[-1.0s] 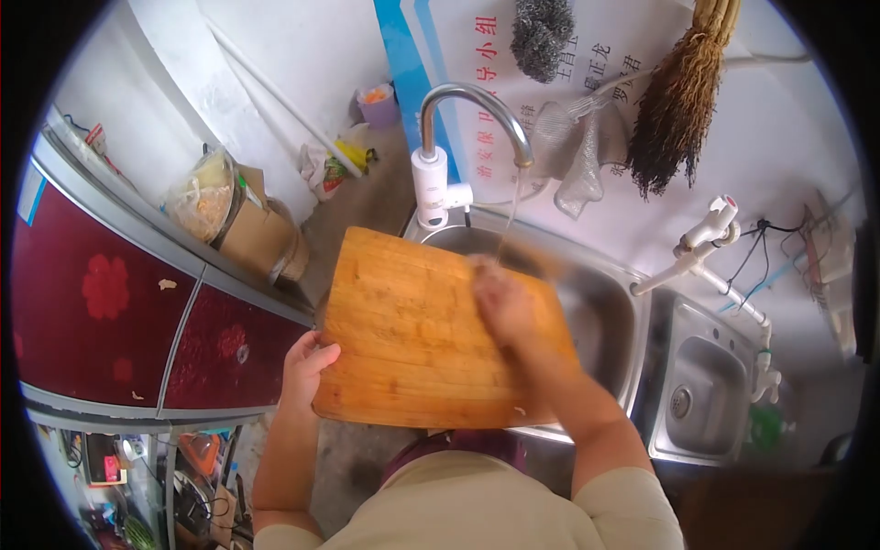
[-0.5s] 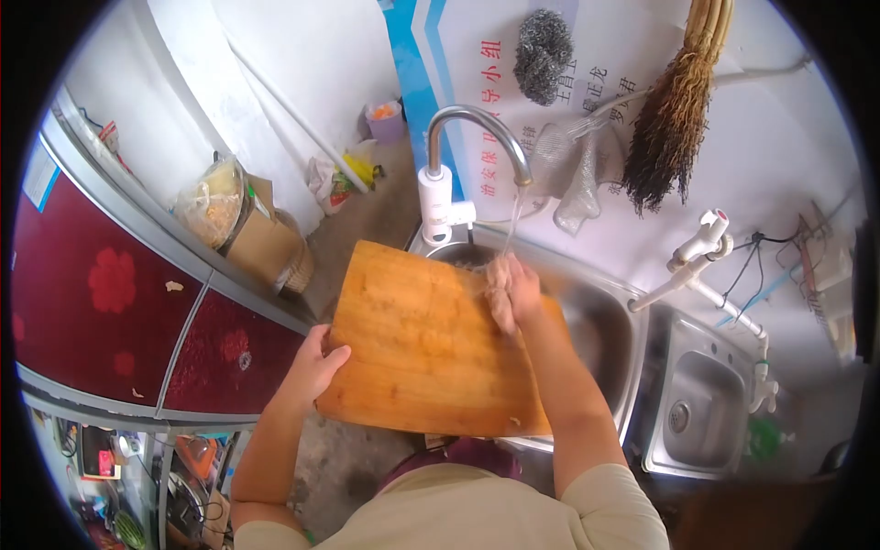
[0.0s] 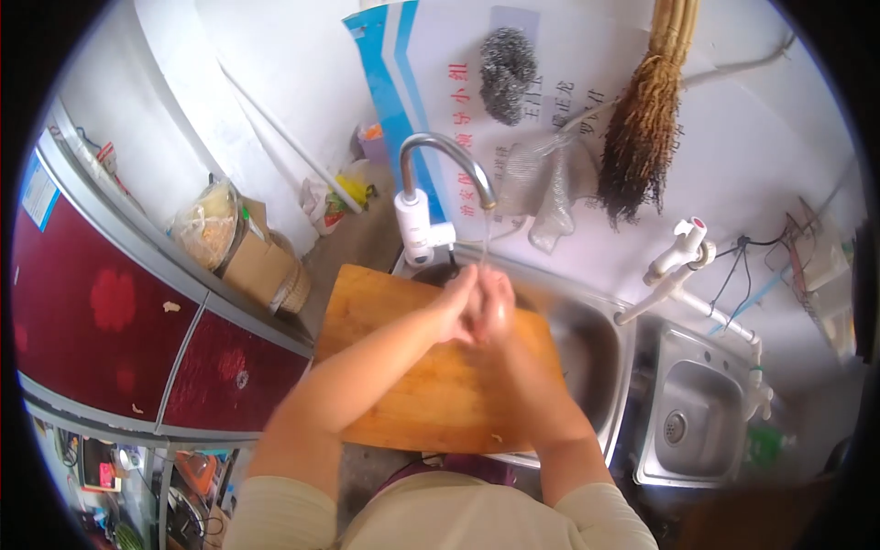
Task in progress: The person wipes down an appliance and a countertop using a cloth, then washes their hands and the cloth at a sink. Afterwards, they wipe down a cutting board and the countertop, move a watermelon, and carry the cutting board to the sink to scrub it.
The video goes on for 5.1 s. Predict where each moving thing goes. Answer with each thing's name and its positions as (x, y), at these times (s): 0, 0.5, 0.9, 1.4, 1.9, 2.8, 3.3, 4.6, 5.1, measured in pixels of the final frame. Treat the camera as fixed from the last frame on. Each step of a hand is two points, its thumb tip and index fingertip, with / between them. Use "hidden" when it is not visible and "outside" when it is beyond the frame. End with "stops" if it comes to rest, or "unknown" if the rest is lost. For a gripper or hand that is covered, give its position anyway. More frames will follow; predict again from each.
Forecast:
pink cloth: (476, 308) (480, 305) (491, 295) (473, 293) (495, 295) (492, 294) (534, 326) stops
steel wool scrubber: (507, 76) (507, 76) (507, 76) (507, 76) (507, 76) (507, 76) (507, 76) (531, 58) (525, 78)
left hand: (473, 266)/(476, 295) (495, 266)/(501, 276) (498, 263)/(501, 270) (503, 295)/(498, 291) (498, 307)/(488, 294) (485, 269)/(481, 255) (507, 251)/(514, 247) (511, 31)/(511, 36) (511, 28)/(513, 38)
right hand: (487, 271)/(479, 276) (483, 282)/(489, 287) (508, 266)/(503, 260) (481, 261)/(479, 248) (520, 251)/(502, 266) (523, 291)/(525, 282) (521, 137)/(551, 114) (537, 25)/(542, 11) (527, 40)/(540, 34)

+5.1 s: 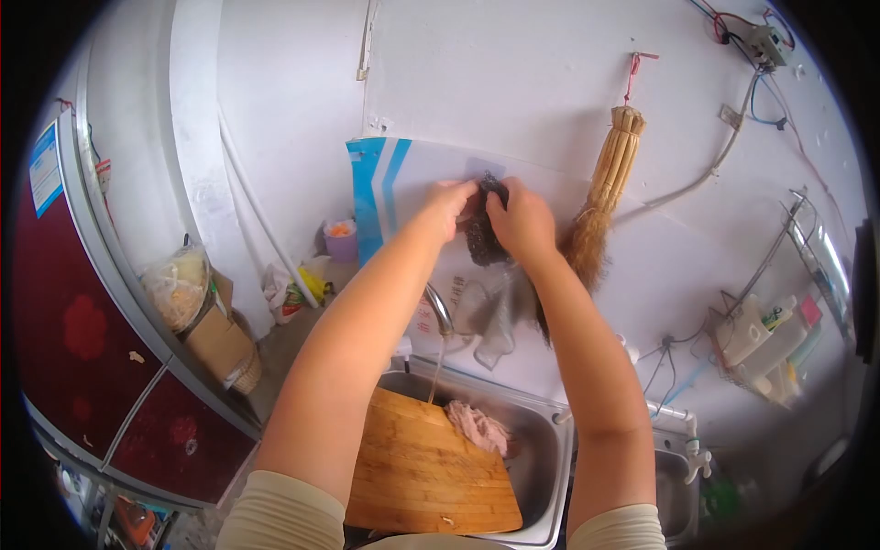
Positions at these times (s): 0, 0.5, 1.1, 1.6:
steel wool scrubber: (485, 223) (512, 193) (438, 380) (444, 390)
left hand: (481, 179)/(481, 186) (482, 186)/(480, 188) (431, 366)/(436, 357) (451, 367)/(456, 363)
right hand: (492, 194)/(503, 186) (527, 167)/(539, 164) (452, 359)/(447, 355) (444, 371)/(453, 359)

